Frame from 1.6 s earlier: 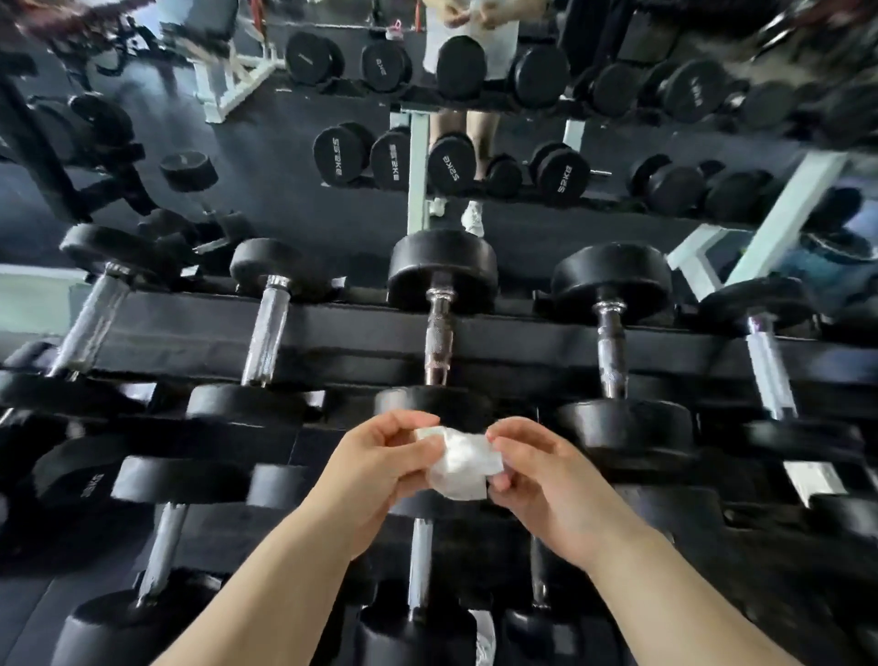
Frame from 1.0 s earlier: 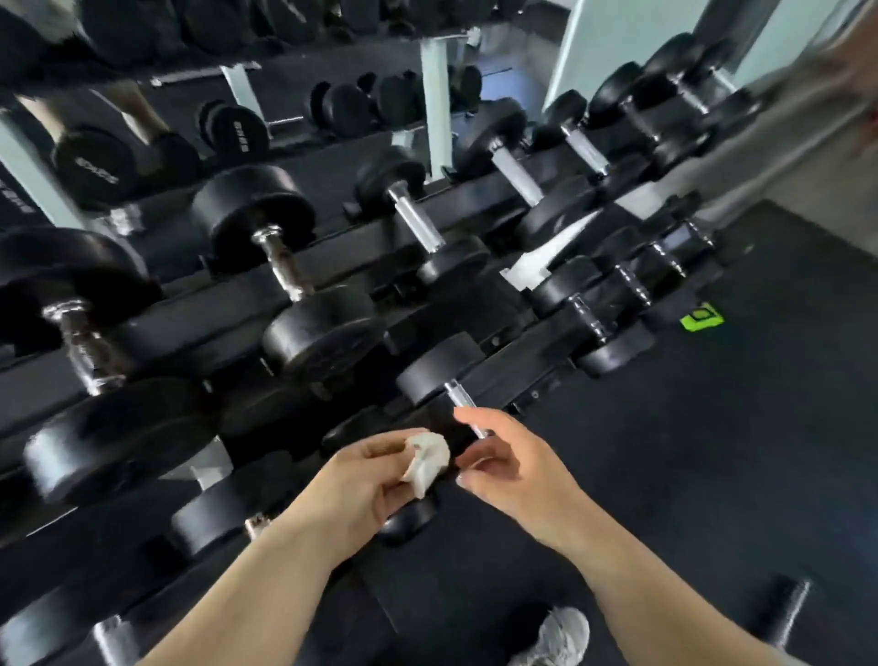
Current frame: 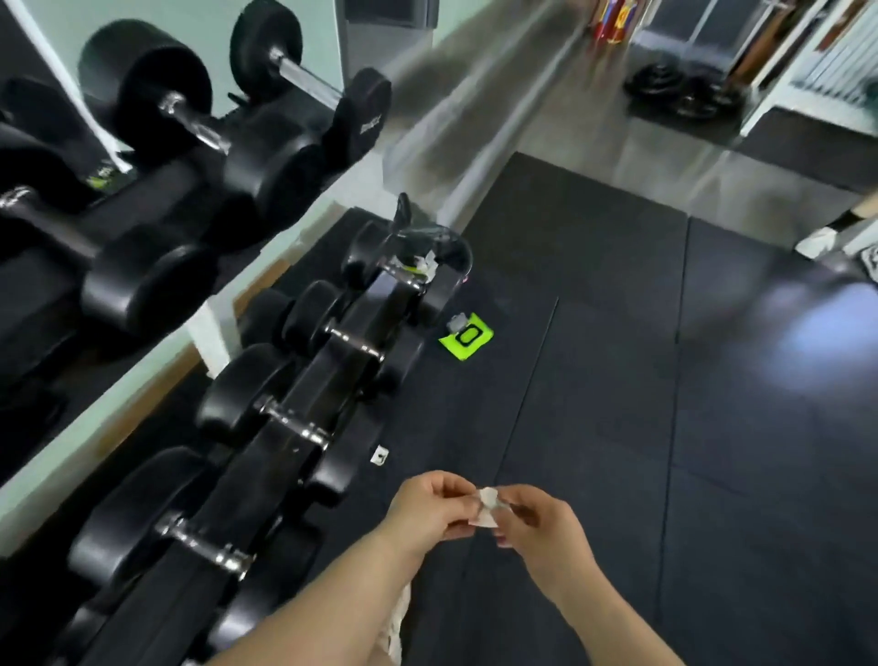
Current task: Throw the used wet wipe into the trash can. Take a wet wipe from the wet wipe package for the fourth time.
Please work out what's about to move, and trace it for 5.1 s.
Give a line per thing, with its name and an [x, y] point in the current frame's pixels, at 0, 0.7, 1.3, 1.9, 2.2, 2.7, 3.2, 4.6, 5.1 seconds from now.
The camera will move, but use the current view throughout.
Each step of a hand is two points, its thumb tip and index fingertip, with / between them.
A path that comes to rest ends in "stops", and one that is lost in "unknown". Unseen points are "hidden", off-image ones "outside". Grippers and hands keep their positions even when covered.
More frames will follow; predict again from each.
crumpled white wet wipe: [487, 507] [536, 211] hidden hidden hidden hidden hidden hidden hidden
left hand: [478, 507]/[479, 497] [471, 233]/[469, 233] [501, 291]/[505, 289] [465, 346]/[461, 340] [459, 340]/[454, 342] [462, 334]/[458, 333] [446, 337]/[450, 339] [460, 337]/[462, 344] [459, 331]/[463, 328]
right hand: [489, 504]/[477, 501] [537, 211]/[538, 210] [492, 276]/[489, 279] [471, 336]/[471, 338] [469, 338]/[469, 336] [469, 331]/[473, 329] [472, 324]/[477, 321] [468, 330]/[469, 329] [474, 325]/[472, 325]

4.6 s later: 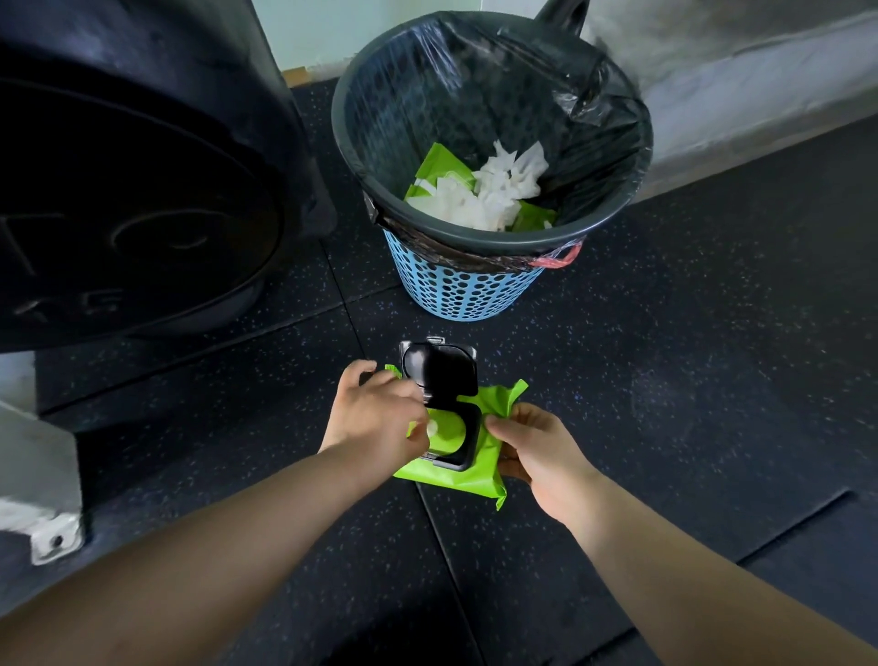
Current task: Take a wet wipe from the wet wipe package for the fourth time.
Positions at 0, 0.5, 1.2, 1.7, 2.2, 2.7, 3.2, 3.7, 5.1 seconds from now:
green wet wipe package with black lid: [450, 434] [473, 426] [457, 445] [467, 444] [500, 419] [516, 400] stops
white wet wipe sheet: [431, 428] [462, 413] [443, 443] [450, 440] [471, 363] [453, 380] [460, 416] [471, 411] hidden
left hand: [424, 428]/[415, 452] [441, 407]/[452, 407] [460, 436]/[439, 426] [440, 414]/[439, 431] [414, 342]/[421, 356] [402, 339]/[419, 343] [426, 403]/[437, 378] [406, 377]/[426, 370] unknown
right hand: [480, 420]/[479, 423] [518, 413]/[514, 409] [497, 406]/[506, 418] [504, 412]/[517, 424] [548, 403]/[559, 415] [481, 380]/[464, 374] [477, 381]/[493, 392] [555, 365]/[555, 375] unknown

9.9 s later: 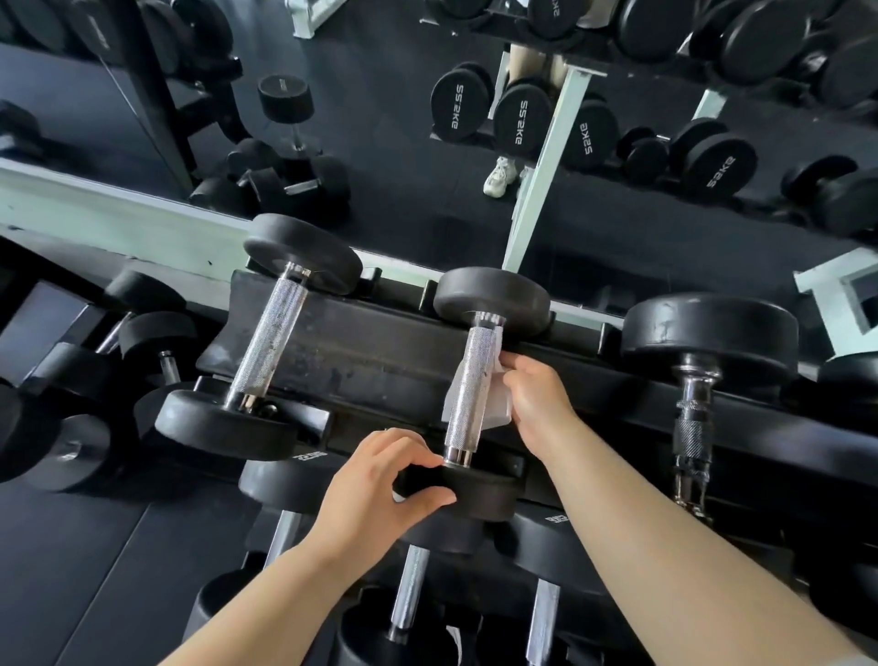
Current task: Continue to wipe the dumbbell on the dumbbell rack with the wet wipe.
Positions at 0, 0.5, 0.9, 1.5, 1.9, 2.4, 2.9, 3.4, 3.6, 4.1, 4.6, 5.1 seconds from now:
white wet wipe sheet: [491, 391] [500, 407] [497, 434] [474, 362] [462, 360] [456, 437] [457, 438] [478, 457] [486, 454] [474, 321] [462, 341] [497, 367]
left hand: [455, 495]/[445, 456] [457, 494]/[446, 454] [458, 497]/[447, 457] [454, 493]/[446, 457] [454, 490]/[442, 455] [450, 495]/[431, 463] [450, 494]/[428, 463] [454, 486]/[424, 461] [442, 477]/[426, 458] [440, 503]/[435, 454] [434, 501]/[435, 453] [435, 488]/[438, 453]
right hand: [509, 376]/[490, 354] [496, 399]/[478, 390] [488, 426]/[471, 416] [494, 385]/[466, 364] [496, 381]/[465, 387] [479, 460]/[425, 451] [500, 463]/[447, 452] [509, 460]/[471, 457] [512, 478]/[470, 463] [498, 343]/[478, 348] [507, 330]/[486, 334] [499, 384]/[482, 344]

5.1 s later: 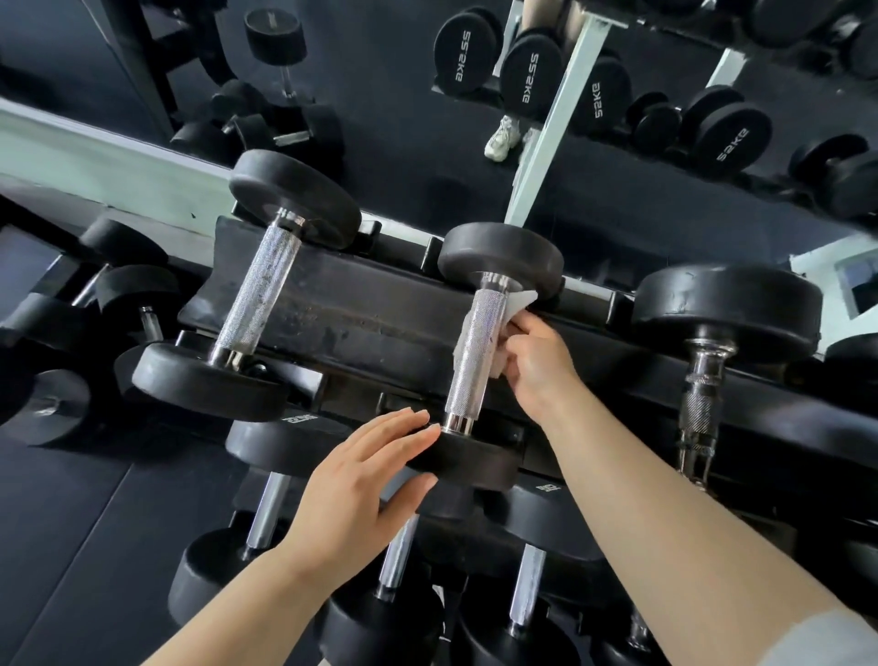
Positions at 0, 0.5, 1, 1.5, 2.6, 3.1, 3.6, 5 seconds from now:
white wet wipe sheet: [502, 334] [500, 366] [453, 366] [461, 366] [450, 388] [458, 350] [490, 336] [369, 311]
left hand: [438, 456]/[440, 419] [440, 461]/[439, 432] [441, 461]/[441, 431] [440, 461]/[441, 428] [440, 461]/[441, 422] [440, 461]/[443, 429] [439, 458]/[438, 415] [158, 388]/[177, 360]
right hand: [504, 351]/[487, 309] [503, 394]/[471, 367] [488, 383]/[457, 376] [480, 383]/[456, 386] [455, 403]/[449, 372] [475, 322]/[464, 336] [476, 344]/[489, 320] [369, 308]/[347, 289]

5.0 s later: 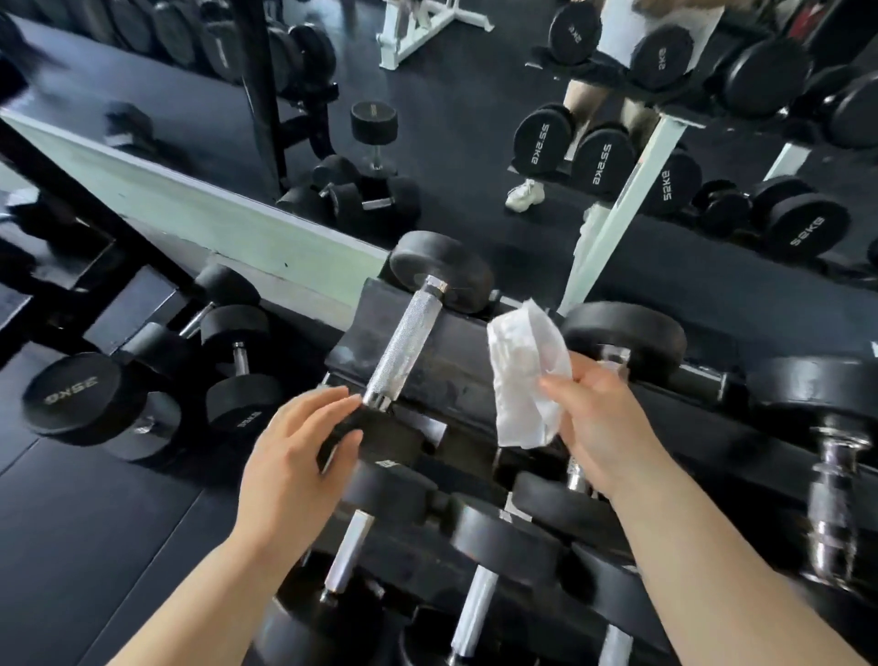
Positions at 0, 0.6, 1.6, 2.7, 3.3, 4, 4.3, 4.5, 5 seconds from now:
white wet wipe sheet: [527, 375] [381, 365] [380, 362] [424, 357] [435, 335] [399, 340] [378, 399] [380, 383] [403, 326]
left hand: [358, 427]/[358, 403] [354, 416]/[360, 398] [348, 428]/[358, 391] [348, 434]/[359, 395] [348, 432]/[359, 393] [346, 427]/[357, 390] [345, 433]/[353, 381] stops
right hand: [526, 373]/[509, 355] [398, 369]/[370, 354] [409, 354]/[392, 350] [432, 355]/[415, 365] [440, 331]/[427, 321] [417, 324]/[398, 328] [381, 371]/[376, 382] [387, 350]/[375, 355] [419, 326]/[405, 334]

